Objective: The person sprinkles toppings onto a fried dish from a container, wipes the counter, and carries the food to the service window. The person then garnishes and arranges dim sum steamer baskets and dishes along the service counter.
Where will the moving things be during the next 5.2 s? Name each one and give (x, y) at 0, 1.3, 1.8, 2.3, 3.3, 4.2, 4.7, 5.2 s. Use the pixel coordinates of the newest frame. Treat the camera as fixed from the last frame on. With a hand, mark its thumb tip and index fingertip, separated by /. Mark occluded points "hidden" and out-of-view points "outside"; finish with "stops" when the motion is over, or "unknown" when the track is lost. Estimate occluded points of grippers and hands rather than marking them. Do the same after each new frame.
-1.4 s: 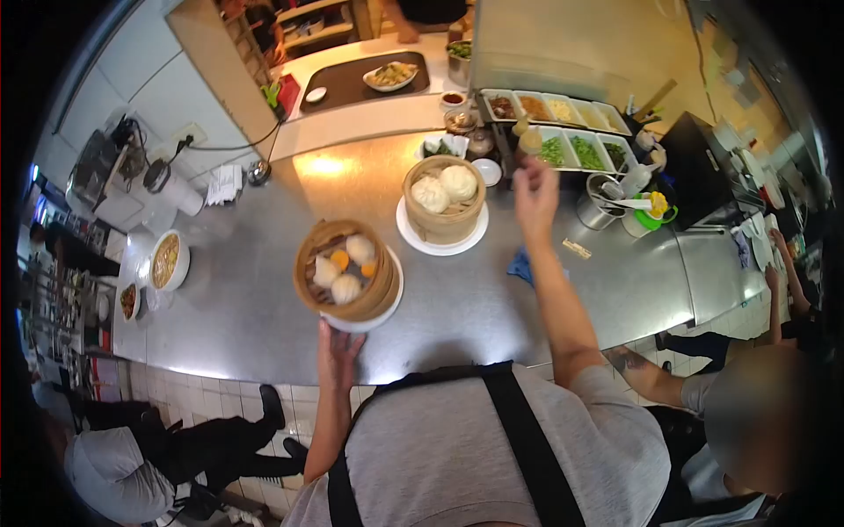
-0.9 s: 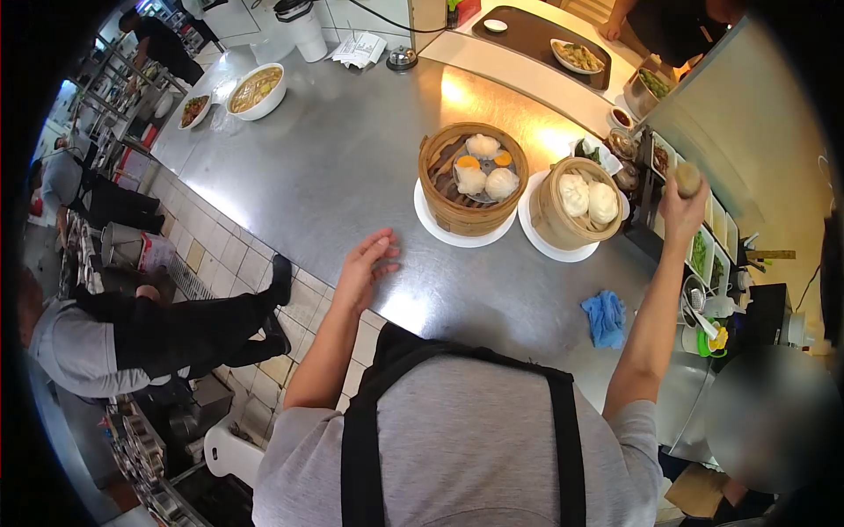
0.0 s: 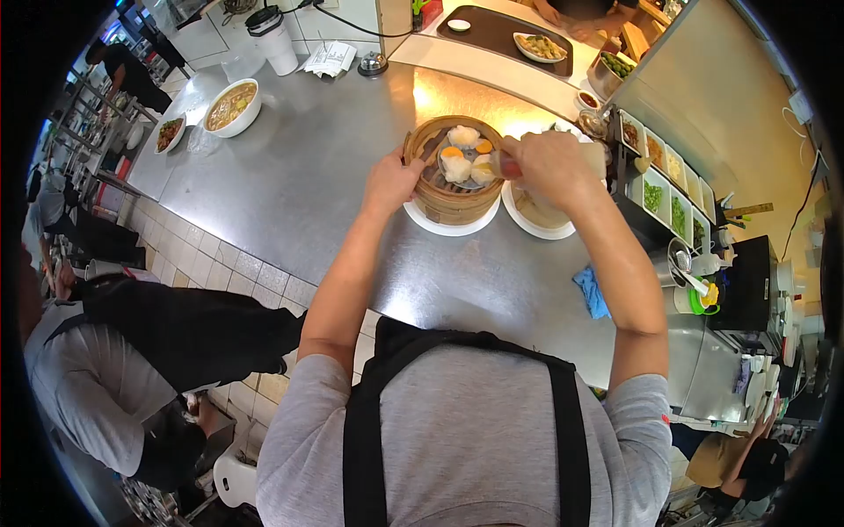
bamboo steamer of three dumplings with carrot slices: (456, 158) (345, 187) (352, 180) stops
bamboo steamer of three dumplings with carrot slices: (455, 202) (455, 202) (480, 185) (472, 219) (569, 297) stops
round white plate: (452, 202) (452, 202) (466, 199) (457, 229) (548, 297) stops
squeeze bottle of oil: (557, 162) (537, 202) (669, 168) (641, 183) stops
white plastic paddle: (690, 277) (690, 277) (690, 277) (690, 277) (692, 256) (580, 278) (573, 299) (574, 293)
left hand: (421, 159)/(418, 157) (309, 198)/(314, 204) (422, 231)/(407, 214) (410, 245)/(405, 229) (509, 274)/(512, 260) (537, 272)/(536, 256) stops
right hand: (518, 173)/(513, 152) (499, 211)/(510, 187) (666, 160)/(684, 161) (694, 240)/(694, 243) (683, 294)/(690, 285) (624, 299)/(613, 286) (615, 311)/(598, 298) (614, 307)/(599, 293)

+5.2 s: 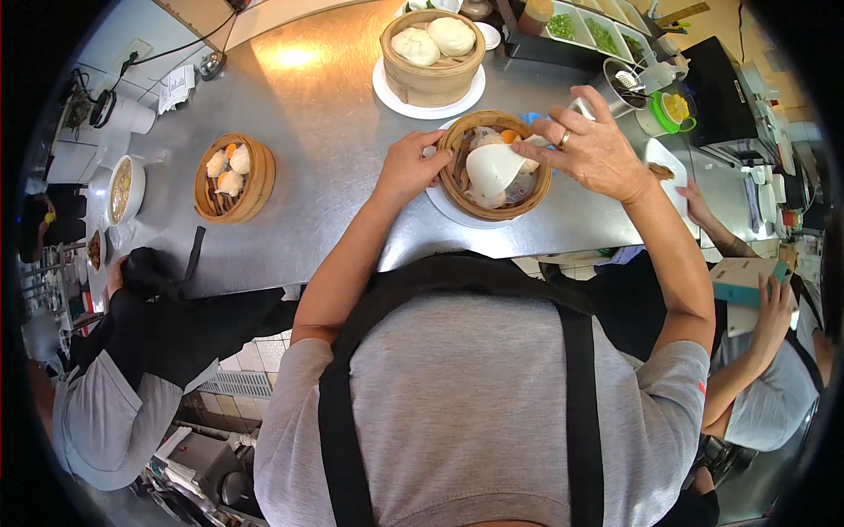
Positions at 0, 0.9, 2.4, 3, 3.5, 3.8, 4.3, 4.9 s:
white plastic paddle: (508, 158) (501, 159) (504, 142) (509, 145) (525, 131) (642, 84) (622, 78) (639, 100)
left hand: (449, 153)/(444, 136) (449, 146)/(452, 128) (442, 163)/(439, 146) (442, 164)/(438, 145) (445, 163)/(440, 143) (314, 203)/(308, 196) (210, 209)/(216, 214) (436, 163)/(421, 121)
right hand: (553, 153)/(525, 144) (539, 152)/(515, 141) (554, 145)/(536, 130) (562, 156)/(543, 138) (580, 158)/(562, 139) (670, 96)/(661, 86) (624, 94)/(622, 89) (541, 176)/(549, 153)

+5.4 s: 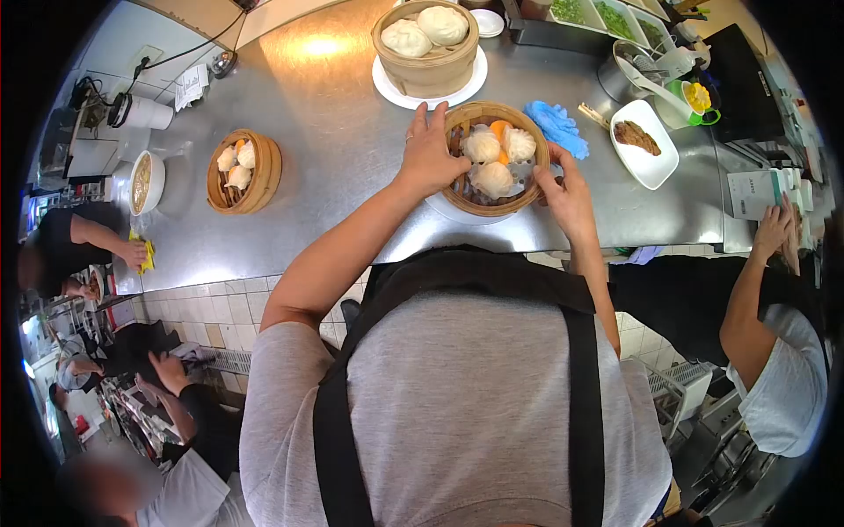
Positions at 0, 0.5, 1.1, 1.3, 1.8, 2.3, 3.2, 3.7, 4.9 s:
bamboo steamer of three dumplings with carrot slices: (243, 171) (243, 171) (243, 171) (243, 171) (248, 168) (464, 141) (487, 148) stops
bamboo steamer of three dumplings with carrot slices: (489, 158) (491, 157) (489, 158) (477, 161) (477, 178) (477, 178) (477, 178) hidden hidden
left hand: (463, 162)/(440, 103) (464, 161)/(432, 104) (464, 159)/(432, 103) (409, 158)/(369, 110) (224, 202)/(230, 199) (379, 135)/(392, 120) (409, 126)/(430, 130) (451, 131)/(446, 78) (457, 126)/(460, 81)
right hand: (537, 169)/(544, 149) (535, 169)/(543, 147) (538, 168)/(544, 147) (541, 166)/(544, 147) (562, 149)/(565, 126) (572, 157)/(574, 133) (546, 181)/(549, 150) (557, 162)/(549, 138) (551, 168)/(548, 139)

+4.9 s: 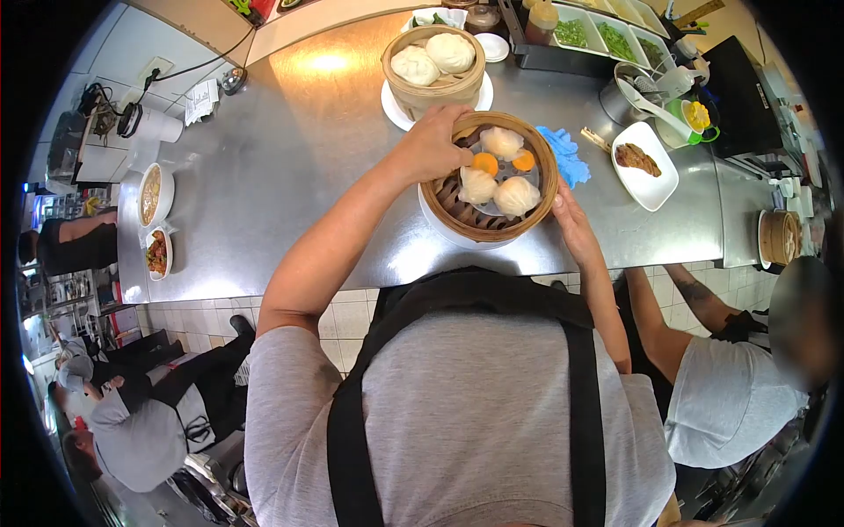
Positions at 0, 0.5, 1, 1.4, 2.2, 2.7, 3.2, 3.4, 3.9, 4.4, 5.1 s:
bamboo steamer of three dumplings with carrot slices: (491, 174) (490, 175) (489, 175) (400, 190) (297, 29) outside stops
bamboo steamer of three dumplings with carrot slices: hidden hidden (484, 204) (403, 127) (308, 55) (341, 6) stops
round white plate: (477, 199) (477, 199) (475, 200) (409, 213) (310, 59) (343, 10) stops
bamboo steamer of four shumai: (783, 237) (783, 237) (783, 237) (783, 237) (783, 237) (783, 237) (783, 237) (783, 237) (715, 179) (722, 250) (430, 207)
bamboo steamer basket: (769, 237) (769, 237) (769, 237) (769, 237) (769, 237) (769, 237) (769, 237) (769, 237) (704, 199) (700, 252) (593, 226)
round white plate: (764, 238) (764, 238) (764, 238) (764, 238) (764, 238) (764, 238) (764, 238) (764, 238) (690, 200) (688, 255) (435, 251)
left hand: (463, 155)/(466, 110) (454, 157)/(469, 111) (420, 175)/(429, 172) (357, 205)/(360, 197) (285, 76)/(284, 71) (329, 76)/(332, 71) (326, 188)/(337, 195) (515, 165)/(518, 181) (667, 143)/(660, 143) (710, 198)/(706, 214) (356, 198)/(382, 203)
right hand: (553, 196)/(551, 166) (554, 195)/(548, 169) (556, 189)/(541, 172) (464, 183)/(453, 169) (515, 165)/(524, 156) (545, 143)/(561, 154) (727, 230)/(722, 227) (728, 230)/(726, 228) (697, 214)/(693, 220) (701, 285)/(702, 280) (490, 217)/(493, 210)

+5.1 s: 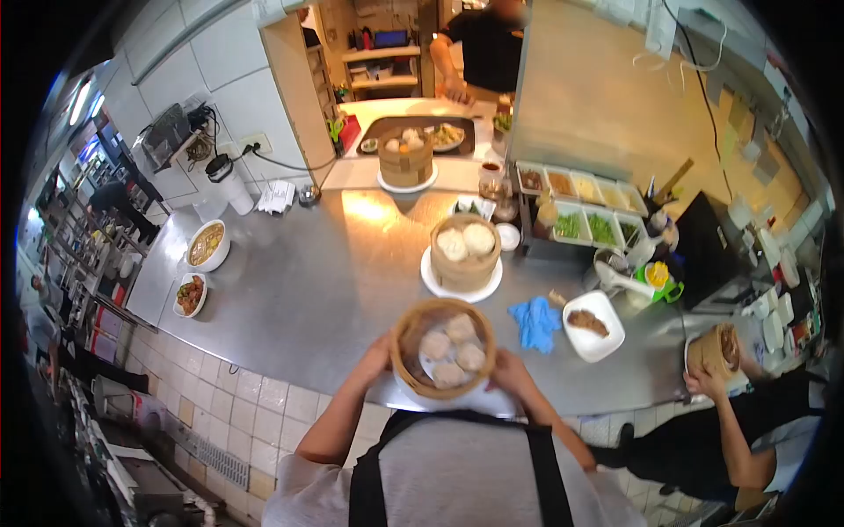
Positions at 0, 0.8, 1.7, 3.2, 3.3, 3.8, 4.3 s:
squeeze bottle of oil: (543, 217) (545, 211) (477, 264) (477, 287) (511, 248) (545, 213) (544, 218)
bamboo steamer of four shumai: (443, 348) (395, 301) (394, 300) (364, 307) (380, 305) stops
bamboo steamer basket: (561, 374) (396, 329) stops
round white plate: (442, 377) (396, 332) stops
left hand: (392, 329)/(406, 339) (342, 352)/(352, 352) (360, 311)/(350, 300) (328, 319)/(322, 298) (342, 315)/(334, 294) (337, 313)/(329, 298) (351, 332)/(354, 330)
right hand: (483, 366)/(486, 362) (533, 215)/(555, 212) (449, 282)/(441, 271) (461, 292)/(470, 264) (494, 253)/(511, 231) (533, 212)/(553, 202) (428, 347)/(425, 349)

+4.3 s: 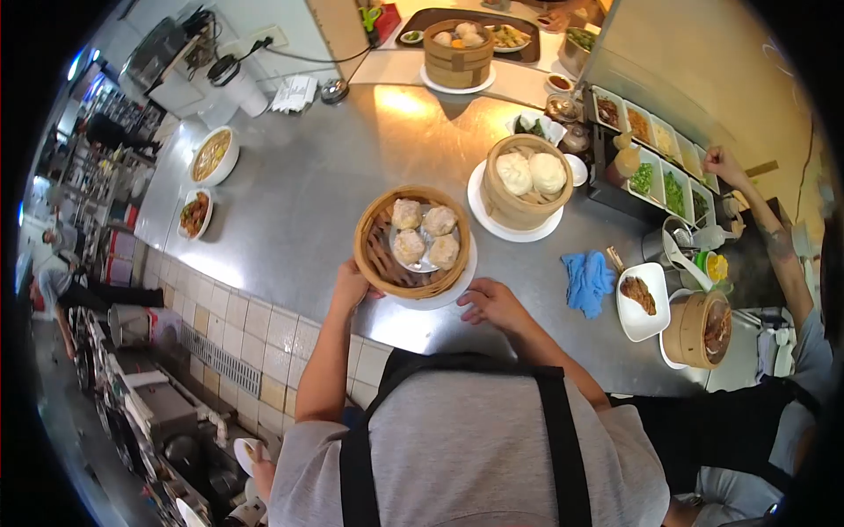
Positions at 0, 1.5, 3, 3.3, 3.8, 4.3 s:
bamboo steamer of four shumai: (411, 240) (372, 64) stops
bamboo steamer basket: (425, 270) (378, 82) stops
round white plate: (427, 269) (381, 87) stops
white square dish of fried meat: (642, 300) (652, 300) (555, 311) (574, 309) (574, 307) (583, 307)
blue cloth: (588, 281) (588, 281) (614, 285) (609, 291) (600, 271) (612, 309)
left hand: (375, 265)/(379, 260) (499, 270)/(503, 263) (510, 316)/(511, 283) (536, 295)/(541, 271) (547, 285)/(552, 270) (549, 286)/(553, 268)
right hand: (466, 292)/(460, 291) (651, 326)/(659, 316) (650, 283)/(650, 282) (614, 286)/(617, 282) (585, 291)/(586, 286) (614, 337)/(611, 333)

